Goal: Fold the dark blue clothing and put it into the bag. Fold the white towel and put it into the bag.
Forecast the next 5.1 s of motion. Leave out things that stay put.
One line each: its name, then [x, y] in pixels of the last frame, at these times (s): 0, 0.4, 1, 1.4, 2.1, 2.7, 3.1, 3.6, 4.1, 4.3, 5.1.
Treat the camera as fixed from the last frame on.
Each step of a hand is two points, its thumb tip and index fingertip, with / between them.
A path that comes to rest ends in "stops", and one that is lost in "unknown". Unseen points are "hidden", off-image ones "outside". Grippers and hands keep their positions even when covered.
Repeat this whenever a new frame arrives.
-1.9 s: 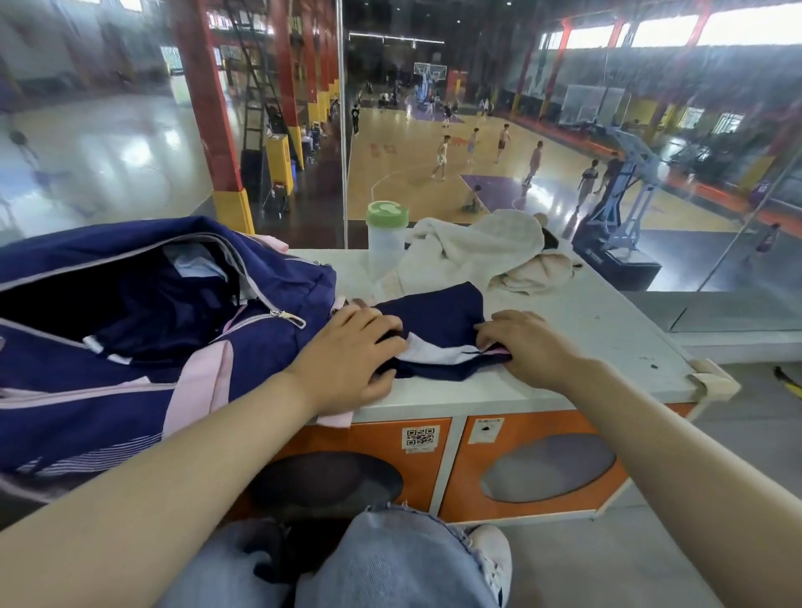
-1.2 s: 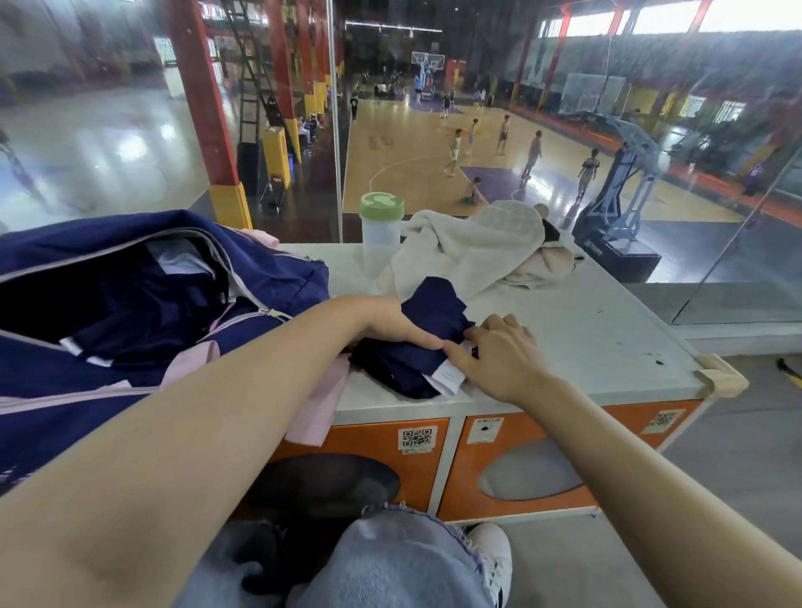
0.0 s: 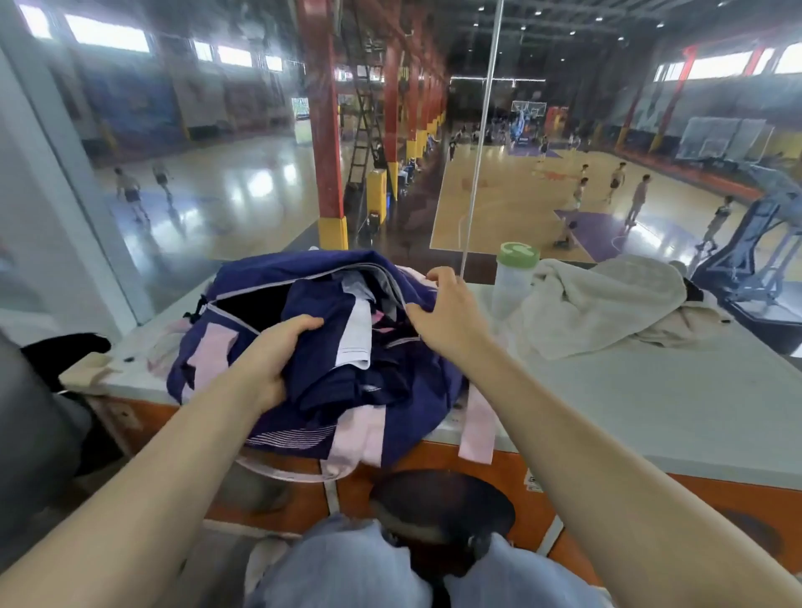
dark blue clothing: [336, 345] [339, 338] [370, 311] [383, 322] [342, 305] [341, 303] [345, 311] stops
white checked towel: [591, 305] [591, 305] [591, 305] [591, 305] [591, 305] [591, 305] [591, 305] [591, 305] [594, 316] [599, 316] [600, 338]
blue duffel bag with pink straps: [313, 357] [318, 357] [328, 346] [324, 355] [327, 355] [326, 355] [320, 354] stops
left hand: [327, 324]/[340, 327] [340, 316]/[342, 314] [380, 274]/[387, 277] [389, 293]/[398, 289] [418, 316]/[418, 320] [399, 316]/[403, 306] [438, 332]/[446, 316] [526, 388]/[534, 360] [541, 392]/[542, 377] [551, 377]/[544, 385] [607, 386]/[603, 371]
right hand: [410, 301]/[427, 278] [418, 322]/[422, 303] [424, 275]/[422, 284] [426, 311]/[416, 296] [419, 284]/[420, 290] [432, 294]/[429, 291] [495, 332]/[497, 326] [564, 373]/[562, 343] [566, 387]/[565, 388] [569, 391]/[571, 389] [638, 385]/[626, 365]

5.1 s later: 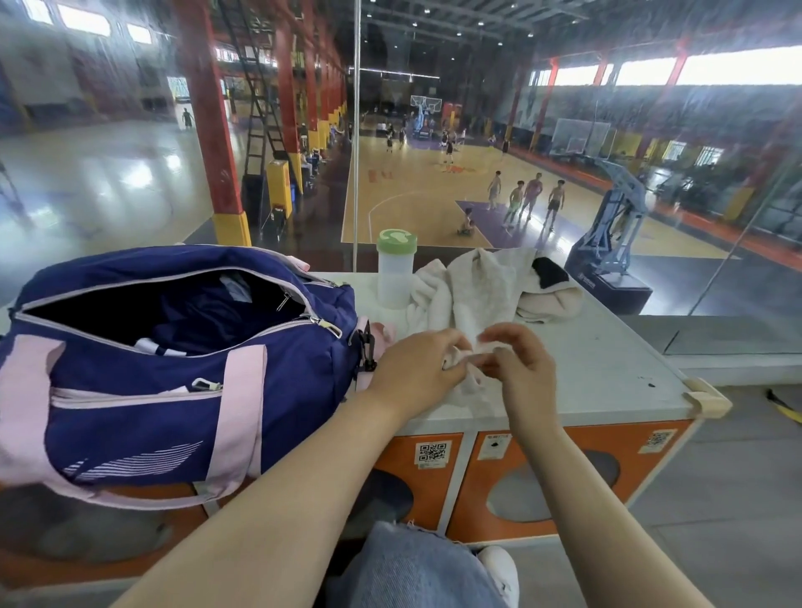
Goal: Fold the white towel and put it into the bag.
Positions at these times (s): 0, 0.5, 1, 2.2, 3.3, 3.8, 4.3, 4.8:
white checked towel: [470, 313] [476, 326] [476, 354] [466, 361] [463, 352] [453, 329] [413, 252] [480, 245]
left hand: [470, 357]/[469, 344] [464, 371]/[469, 363] [467, 366]/[466, 372] [454, 328]/[469, 328] [442, 279]/[450, 276] [359, 187]/[367, 192] [207, 43]/[224, 49] [277, 30]/[300, 9]
right hand: [497, 353]/[486, 336] [507, 296]/[499, 282] [487, 366]/[466, 370] [500, 309]/[487, 308] [494, 367]/[498, 378] [528, 359]/[541, 372] [640, 189]/[637, 202] outside

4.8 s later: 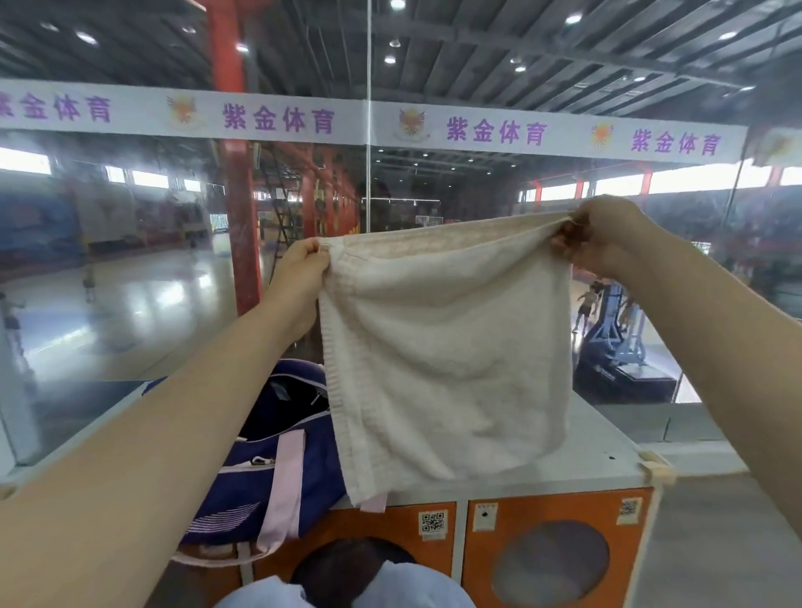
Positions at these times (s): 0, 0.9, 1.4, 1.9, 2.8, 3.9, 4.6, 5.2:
white checked towel: [447, 353] [444, 376] [438, 388] [460, 383] [465, 423] [473, 440] [468, 449] [478, 452]
left hand: [328, 259]/[338, 247] [339, 258]/[341, 262] [348, 291]/[354, 281] [380, 310]/[382, 302] [400, 445]/[399, 448] [553, 440]/[518, 408] [511, 432]/[513, 423] [540, 512]/[543, 467]
right hand: [573, 227]/[569, 213] [584, 257]/[569, 253] [546, 292]/[540, 288] [541, 304]/[533, 299] [535, 430]/[560, 421] [533, 419]/[526, 423] [529, 431]/[532, 431] [562, 407]/[563, 433]

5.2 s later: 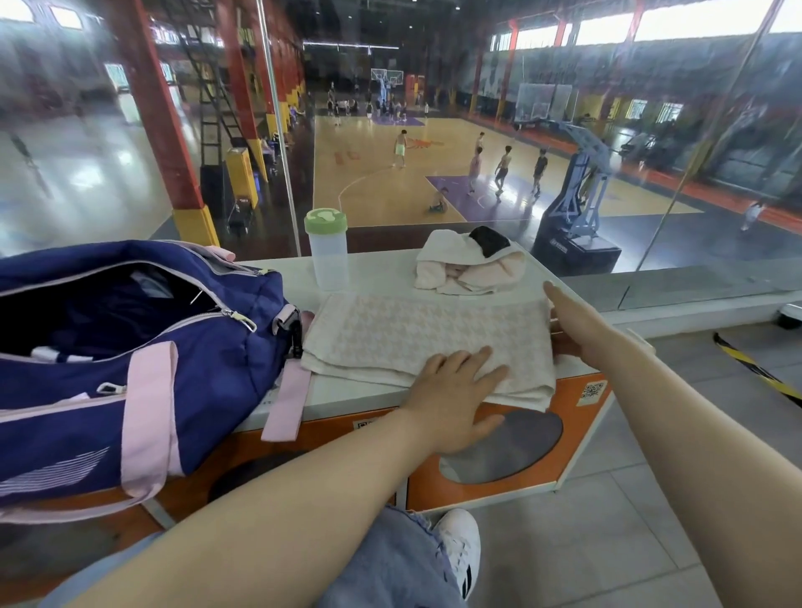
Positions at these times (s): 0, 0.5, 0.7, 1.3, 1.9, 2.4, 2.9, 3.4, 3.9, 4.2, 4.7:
white checked towel: [429, 345] [428, 333] [403, 324] [365, 350] [366, 335] [329, 301] [155, 304] [49, 379] [40, 394] [26, 371] [1, 373]
left hand: [501, 412]/[508, 359] [526, 391]/[498, 303] [485, 317]/[439, 274] [334, 359]/[341, 313] [339, 341]/[321, 373] [302, 271]/[289, 276] [82, 254]/[100, 256] outside outside outside outside
right hand: [535, 286]/[532, 315] [517, 274]/[517, 278] [460, 233]/[457, 226] [331, 300]/[333, 312] [393, 314]/[421, 321] [346, 265]/[357, 237] [214, 256]/[220, 228] [152, 298]/[146, 259] [80, 319]/[55, 324] [74, 294]/[50, 296] [32, 304]/[13, 308]

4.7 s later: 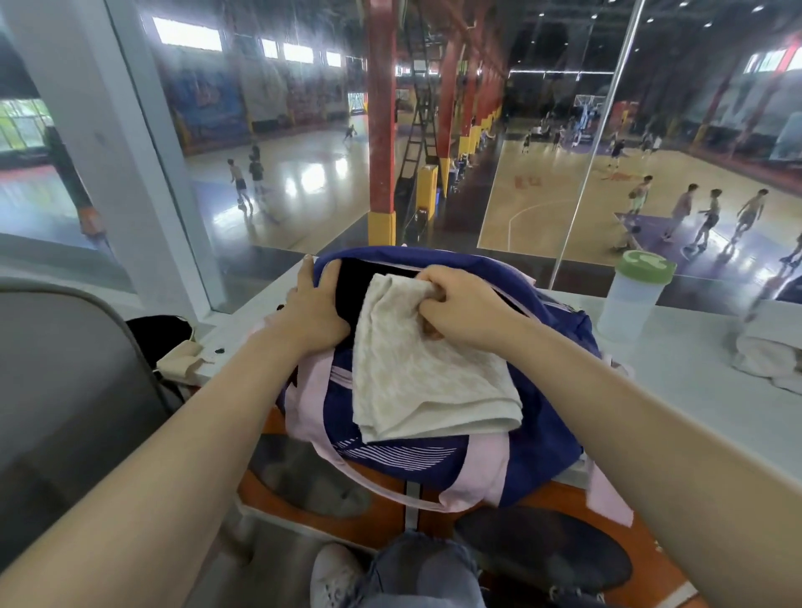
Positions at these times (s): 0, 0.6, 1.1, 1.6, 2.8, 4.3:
white checked towel: [426, 364] [393, 314] [388, 304] [385, 290] [388, 309] [388, 309]
white towel with black patch: [771, 343] [771, 343] [771, 343] [771, 343] [771, 343] [686, 383]
left hand: [350, 322]/[340, 259] [357, 318]/[352, 255] [351, 326]/[350, 260] [334, 305]/[337, 238] [694, 402]/[704, 353] [751, 456]/[702, 376]
right hand: [425, 301]/[410, 300] [362, 268]/[365, 267] [363, 318]/[351, 308] [330, 326]/[325, 291] [801, 386]/outside outside

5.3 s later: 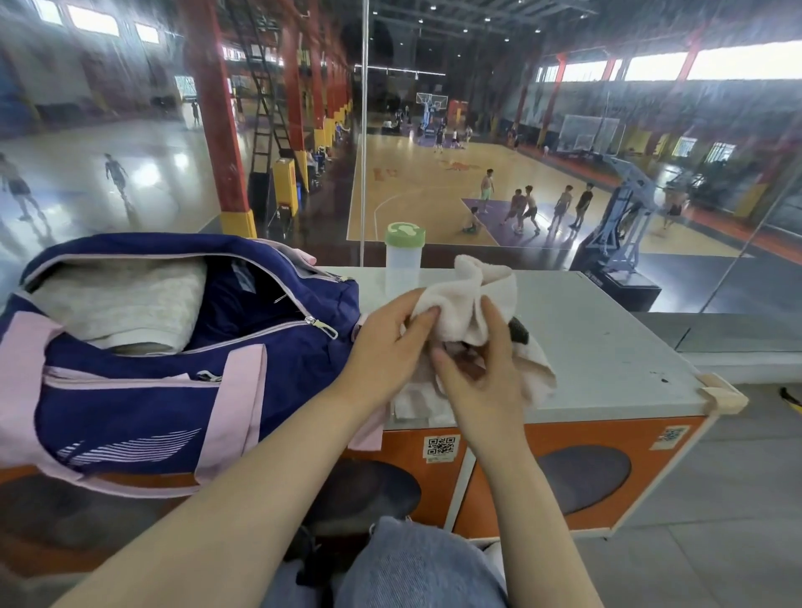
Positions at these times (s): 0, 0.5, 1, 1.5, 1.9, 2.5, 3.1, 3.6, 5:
white towel with black patch: [474, 336] [472, 354] [487, 327] [476, 353] [476, 355] [495, 357] [504, 362] [477, 375] [451, 395]
left hand: [431, 306]/[446, 294] [407, 360]/[409, 329] [363, 284]/[381, 283] [416, 318]/[412, 277] [416, 342]/[414, 334] [415, 303]/[436, 294] [421, 302]/[432, 292] [405, 320]/[425, 306] [382, 332]/[396, 328]
right hand: [437, 347]/[475, 299] [518, 332]/[525, 322] [547, 301]/[564, 292] [463, 310]/[462, 288] [470, 318]/[473, 320] [442, 323]/[441, 298] [421, 335]/[422, 301] [440, 289]/[441, 280] [457, 342]/[479, 315]

